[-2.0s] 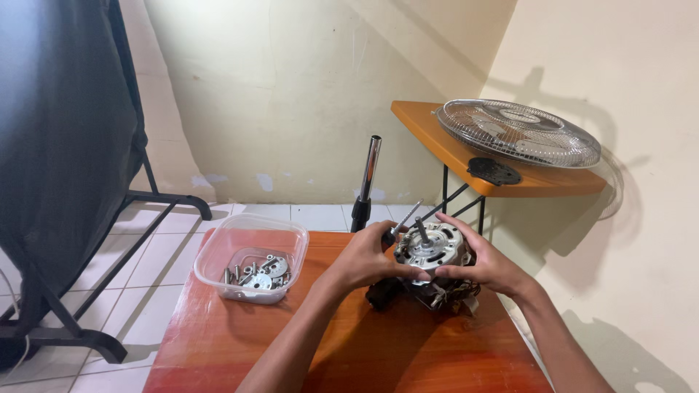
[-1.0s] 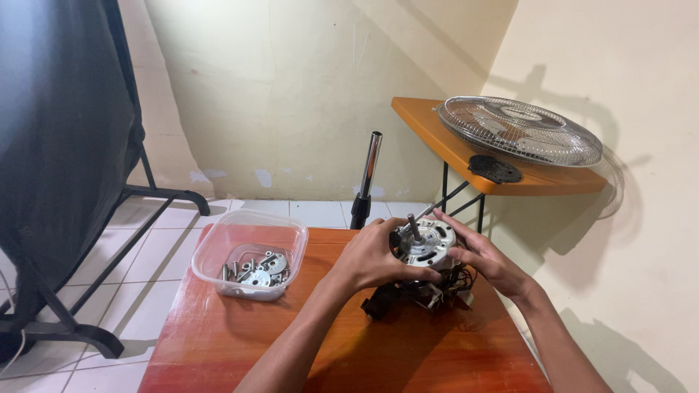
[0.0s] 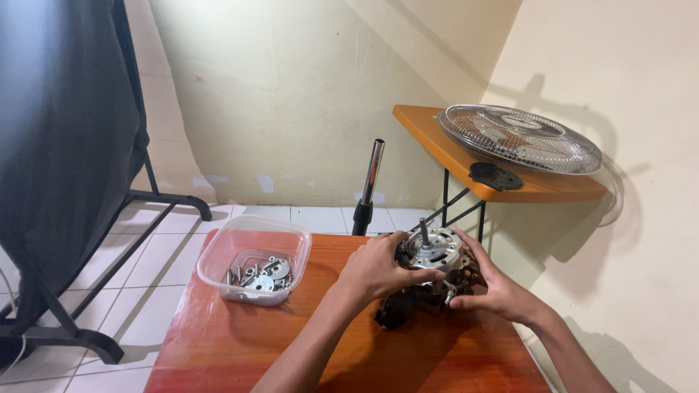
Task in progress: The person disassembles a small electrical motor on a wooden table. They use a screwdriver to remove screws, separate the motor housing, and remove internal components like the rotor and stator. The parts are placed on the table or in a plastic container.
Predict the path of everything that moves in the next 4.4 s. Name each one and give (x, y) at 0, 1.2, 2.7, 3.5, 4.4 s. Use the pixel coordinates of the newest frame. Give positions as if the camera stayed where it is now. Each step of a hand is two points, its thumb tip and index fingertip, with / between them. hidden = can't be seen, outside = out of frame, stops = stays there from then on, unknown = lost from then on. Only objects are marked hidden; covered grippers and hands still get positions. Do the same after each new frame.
red and black screwdriver: hidden (304, 208) (279, 243) stops
silver front motor housing with shaft: (429, 250) (436, 251) (437, 250) (441, 252) (415, 255)
stator with copper windings: (433, 278) hidden (451, 268) (457, 266) (433, 260)
rear motor housing with black bracket: (448, 294) (456, 284) (457, 283) (466, 283) (453, 260)
left hand: (441, 283)/(407, 244) (321, 184)/(318, 184) (460, 277)/(423, 226) (468, 271)/(420, 236) (424, 294)/(412, 225)
right hand: (451, 307)/(456, 228) (350, 271)/(339, 236) (459, 320)/(457, 246) (442, 300)/(445, 251) (449, 290)/(435, 228)

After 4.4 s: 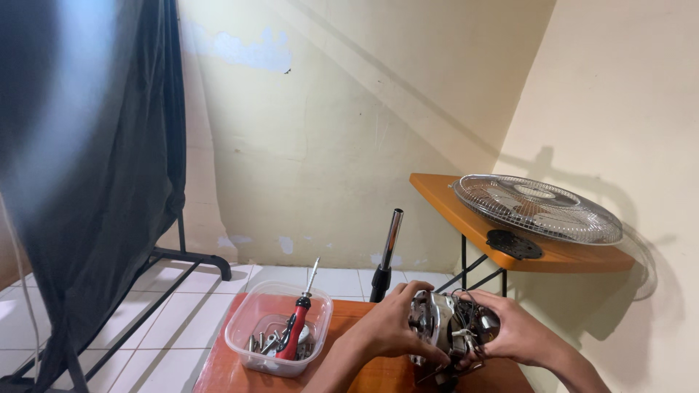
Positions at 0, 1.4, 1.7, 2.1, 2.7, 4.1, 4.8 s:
silver front motor housing with shaft: (430, 320) (416, 321) (416, 321) (416, 324) (417, 328) (413, 334) (404, 324)
stator with copper windings: (449, 325) (436, 323) (436, 324) (438, 327) (440, 332) (429, 341) (415, 344)
rear motor housing with black bracket: (470, 327) (459, 324) (461, 324) (462, 330) (464, 334) (467, 340) (462, 346)
left hand: (441, 364)/(427, 288) (432, 346)/(421, 280) (429, 347)/(423, 283) (428, 357)/(424, 284) (428, 363)/(422, 290) (426, 361)/(423, 302) (416, 352)/(409, 300)
right hand: (467, 359)/(450, 291) (457, 340)/(463, 306) (471, 341)/(469, 305) (466, 345)/(464, 286) (480, 346)/(467, 301) (477, 360)/(461, 296) (480, 373)/(463, 299)

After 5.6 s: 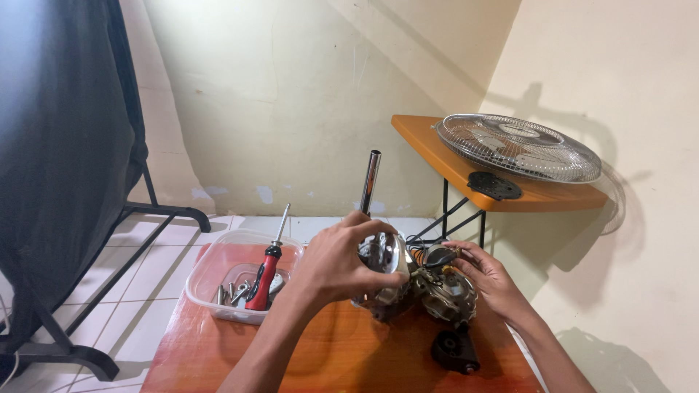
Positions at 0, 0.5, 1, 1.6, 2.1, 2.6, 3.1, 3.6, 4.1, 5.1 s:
red and black screwdriver: (270, 260) (270, 260) (270, 260) (270, 260) (270, 260) (270, 260) (270, 260) (270, 260) (270, 260) (287, 242)
silver front motor housing with shaft: (382, 262) (373, 253) (364, 290) (356, 302) (348, 306) stops
stator with copper windings: (393, 293) (395, 285) (397, 277) (397, 277) (409, 277) (400, 284) (402, 283) (402, 283) (401, 283) (397, 277)
rear motor housing with black bracket: (444, 290) (447, 288) (444, 287) (448, 288) (450, 290) (454, 295) (453, 300) stops
left hand: (402, 283)/(390, 239) (397, 269)/(385, 222) (389, 316)/(372, 252) (374, 309)/(365, 271) (428, 319)/(404, 247) (424, 306)/(393, 256) (419, 307)/(393, 255) (417, 315)/(409, 255) (422, 304)/(407, 250) (293, 256)/(278, 233)
right hand: (458, 261)/(444, 247) (454, 263)/(440, 243) (449, 263)/(444, 240) (468, 273)/(450, 242) (465, 317)/(458, 268) (473, 322)/(465, 276) (448, 333)/(469, 274) (465, 286)/(455, 261) (469, 285)/(458, 264) (324, 264)/(314, 241)

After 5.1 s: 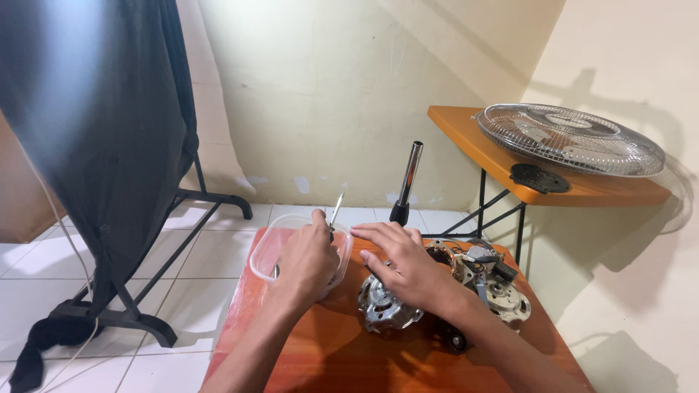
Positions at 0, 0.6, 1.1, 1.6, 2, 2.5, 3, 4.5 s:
red and black screwdriver: (328, 234) (430, 239) (466, 275) (491, 263) (519, 235) (527, 237) (537, 234) (536, 238)
rear motor housing with black bracket: (497, 295) (497, 295) (499, 313) stops
left hand: (332, 248)/(317, 225) (431, 248)/(440, 228) (451, 280)/(465, 274) (460, 268)/(469, 262) (519, 242)/(514, 214) (526, 235)/(532, 204) (552, 223)/(544, 193) (546, 217)/(561, 194)
right hand: (365, 256)/(354, 233) (510, 254)/(505, 239) (502, 288)/(492, 271) (502, 293)/(492, 280) (494, 287)/(492, 278) (499, 284)/(495, 278) (502, 283)/(495, 278) (527, 249)/(515, 232)

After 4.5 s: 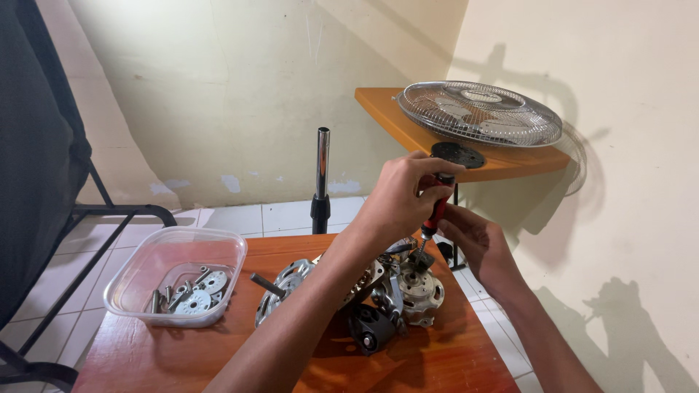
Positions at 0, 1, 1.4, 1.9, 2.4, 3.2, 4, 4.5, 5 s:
red and black screwdriver: (433, 216) (441, 216) (432, 213) (435, 210) (444, 211) (454, 221) (450, 227) (428, 226) (434, 224)
left hand: (449, 192)/(461, 168) (458, 195)/(471, 182) (455, 201)/(446, 180) (464, 197)/(443, 179) (463, 199)/(455, 181) (465, 221)/(488, 194) (452, 231)/(490, 201) (456, 216)/(456, 203) (452, 212)/(462, 184)
right hand: (442, 225)/(433, 209) (438, 220)/(446, 215) (430, 232)/(432, 209) (437, 228)/(447, 201) (446, 226)/(454, 204) (441, 236)/(453, 224) (440, 239)/(449, 230) (434, 262)/(425, 246) (429, 261)/(425, 244)

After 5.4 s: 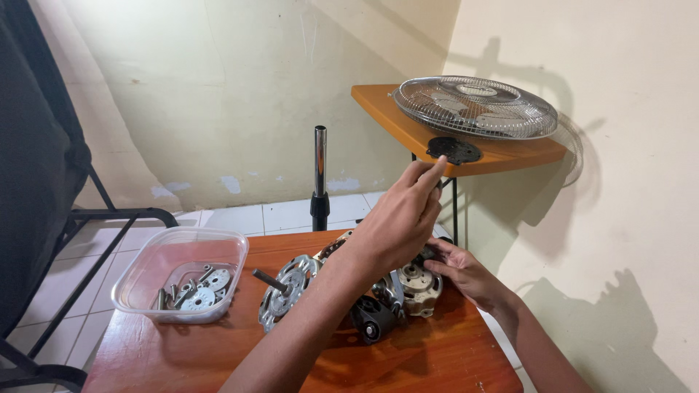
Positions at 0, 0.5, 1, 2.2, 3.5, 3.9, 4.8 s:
left hand: (440, 189)/(446, 153) (465, 196)/(460, 181) (439, 196)/(462, 168) (441, 184)/(445, 166) (458, 198)/(450, 174) (454, 192)/(462, 172) (448, 196)/(456, 182)
right hand: (426, 264)/(419, 241) (427, 264)/(421, 243) (427, 263)/(425, 238) (427, 251)/(420, 241) stops

